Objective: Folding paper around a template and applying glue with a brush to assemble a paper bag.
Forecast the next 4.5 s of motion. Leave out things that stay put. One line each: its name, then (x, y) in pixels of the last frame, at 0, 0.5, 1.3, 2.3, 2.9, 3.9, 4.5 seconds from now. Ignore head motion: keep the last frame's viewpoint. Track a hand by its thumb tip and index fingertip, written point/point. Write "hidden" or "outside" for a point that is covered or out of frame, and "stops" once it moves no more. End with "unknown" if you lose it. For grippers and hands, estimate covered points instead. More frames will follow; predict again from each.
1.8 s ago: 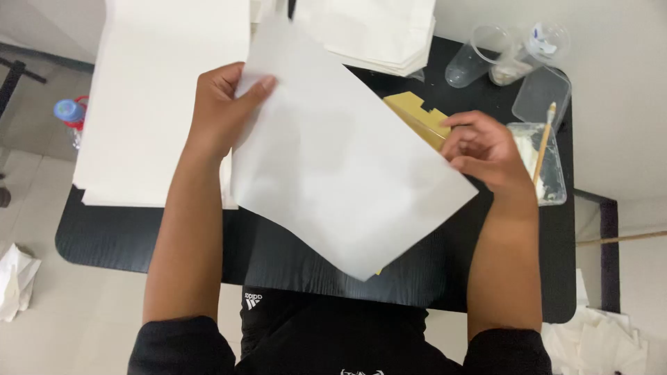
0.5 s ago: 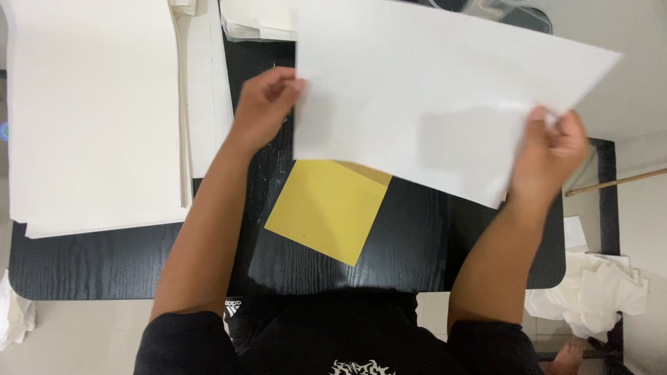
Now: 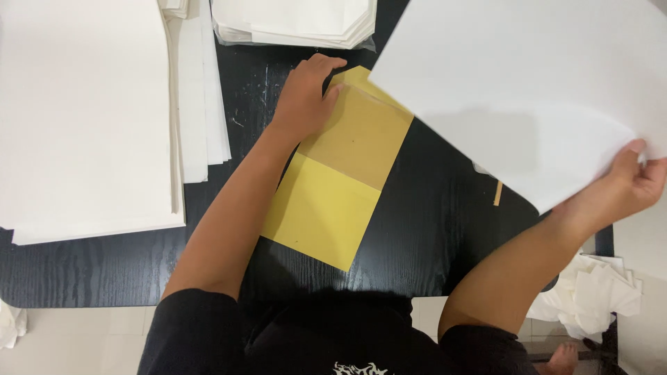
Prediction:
white paper sheet: (537, 83) (553, 81) (389, 119) (335, 128) stops
yellow cardboard template: (338, 170) (339, 171) (290, 181) (333, 169) (340, 177) (344, 185) (343, 184)
left hand: (339, 85)/(345, 63) (330, 73)/(330, 79) (231, 69)/(235, 69) (301, 73)/(305, 71) (308, 91)/(312, 86) (314, 97)/(313, 99) (314, 98)/(314, 99)
right hand: (635, 141)/(639, 131) (643, 146)/(647, 135) (464, 118)/(486, 110) (399, 131)/(402, 105) (398, 128)/(400, 103) stops

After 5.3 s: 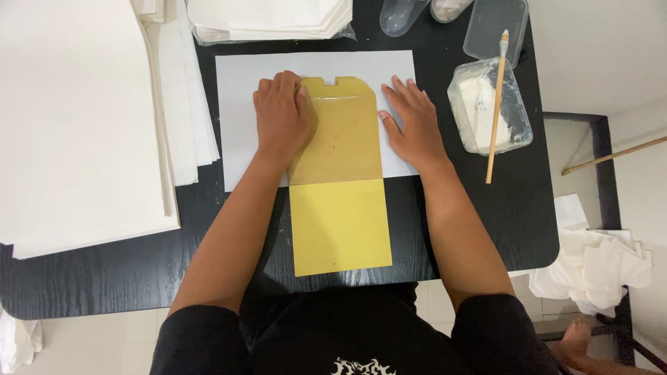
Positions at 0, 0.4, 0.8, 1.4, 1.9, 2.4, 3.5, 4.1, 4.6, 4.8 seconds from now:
white paper sheet: (318, 118) (318, 118) (319, 118) (320, 119) (314, 118) (323, 116) (302, 116) stops
left hand: (300, 92)/(299, 92) (298, 95)/(298, 93) (301, 96)/(299, 94) (335, 119)/(334, 84) (344, 123)/(337, 89) (345, 124)/(337, 88) (330, 112)/(339, 87) (339, 121)/(335, 90) (335, 121)/(335, 94) (345, 128)/(355, 88)
right hand: (383, 112)/(383, 88) (383, 113)/(383, 89) (384, 112)/(383, 88) (384, 113)/(383, 89) (383, 112)/(400, 77) (412, 108)/(429, 76) (341, 120)/(341, 120) (374, 172)/(379, 116) (368, 175)/(370, 136) (369, 176)/(369, 140)

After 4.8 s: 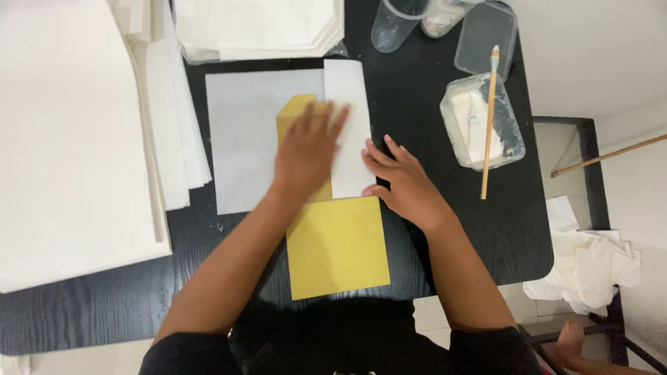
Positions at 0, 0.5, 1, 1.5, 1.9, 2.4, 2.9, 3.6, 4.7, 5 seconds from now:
left hand: (337, 147)/(347, 108) (371, 99)/(366, 66) (366, 139)/(371, 109) (368, 136)/(374, 94) (362, 177)/(358, 130) (364, 185)/(355, 129) (366, 187)/(357, 128) (355, 186)/(348, 133) (252, 112)/(252, 81) (247, 140)/(188, 84)
right hand: (362, 195)/(362, 158) (365, 191)/(359, 156) (360, 194)/(361, 158) (360, 194)/(360, 158) (361, 194)/(360, 157) (355, 121)/(353, 94) (361, 126)/(366, 91) (354, 143)/(350, 113) (334, 146)/(344, 108) (334, 146)/(344, 108)

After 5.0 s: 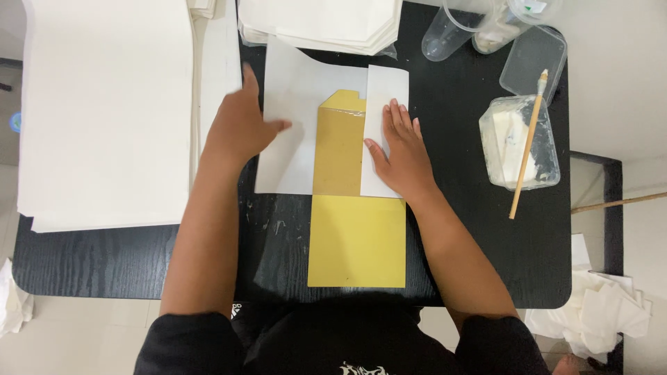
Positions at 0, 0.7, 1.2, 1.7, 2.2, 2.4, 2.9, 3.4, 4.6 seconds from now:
white paper sheet: (333, 128) (360, 131) (360, 131) (364, 130) (364, 130) (364, 130) (380, 136) stops
yellow cardboard template: (359, 191) (359, 191) (359, 191) (359, 191) (359, 191) (359, 191) (382, 207) stops
left hand: (288, 124)/(242, 63) (337, 113)/(330, 126) (366, 128)/(360, 139) (352, 184)/(360, 144) (360, 179)/(360, 126) (361, 179)/(359, 124) (384, 188)/(377, 131) (383, 181)/(380, 132) (378, 125)/(366, 84)
right hand: (370, 143)/(385, 108) (369, 141)/(378, 109) (381, 144)/(377, 111) (378, 139)/(379, 108) (373, 144)/(378, 111) (372, 141)/(378, 111) (383, 138)/(390, 116) (396, 126)/(404, 98) (385, 132)/(392, 101)

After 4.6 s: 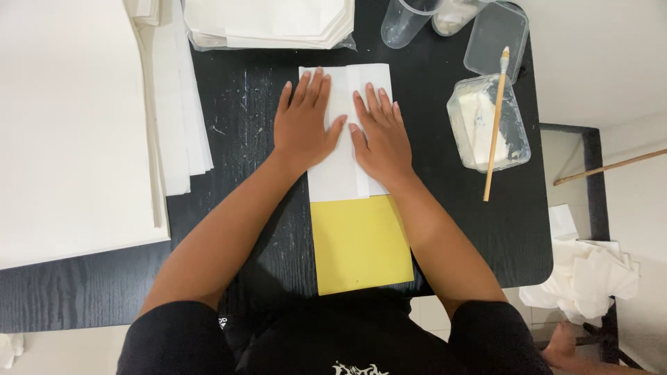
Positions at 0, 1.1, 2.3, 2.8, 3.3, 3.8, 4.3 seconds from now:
left hand: (345, 119)/(327, 79) (343, 133)/(330, 88) (356, 208)/(350, 142) (368, 192)/(358, 138) (368, 193)/(354, 135) (371, 199)/(352, 130) (373, 202)/(348, 129)

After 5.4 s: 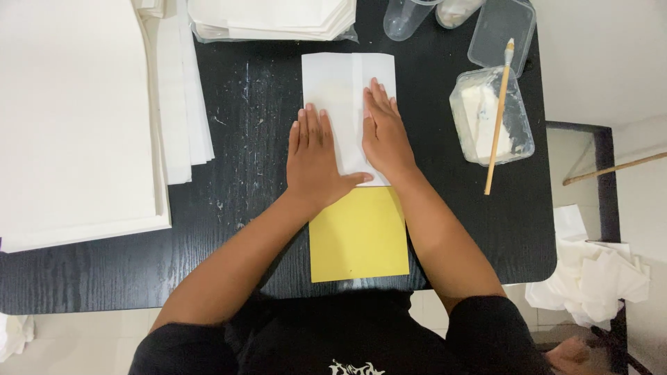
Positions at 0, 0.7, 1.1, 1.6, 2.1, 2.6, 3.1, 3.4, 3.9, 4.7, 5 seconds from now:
white paper sheet: (351, 120) (351, 118) (346, 118) (325, 120) (320, 121) (322, 122) (323, 125) (321, 124) (325, 121) (328, 116) (327, 115)
wooden glue brush: (499, 117) (499, 117) (499, 117) (499, 117) (499, 117) (499, 117) (499, 117) (499, 117) (536, 125) (618, 135) (622, 124)
left hand: (375, 180)/(323, 114) (302, 141)/(313, 90) (324, 164)/(310, 97) (277, 135)/(281, 135) (290, 135)/(281, 104) (318, 161)/(313, 126) (365, 159)/(354, 119) (369, 155)/(353, 118) (369, 159)/(357, 118) (373, 155)/(358, 116) (372, 154)/(357, 116)
right hand: (366, 113)/(365, 88) (348, 124)/(352, 90) (360, 120)/(345, 97) (352, 124)/(347, 93) (352, 123)/(350, 89) (352, 126)/(354, 91) (403, 99)/(396, 75) (507, 115)/(525, 105) (536, 145)/(526, 112) (578, 128)/(556, 132) (581, 124)/(557, 126)

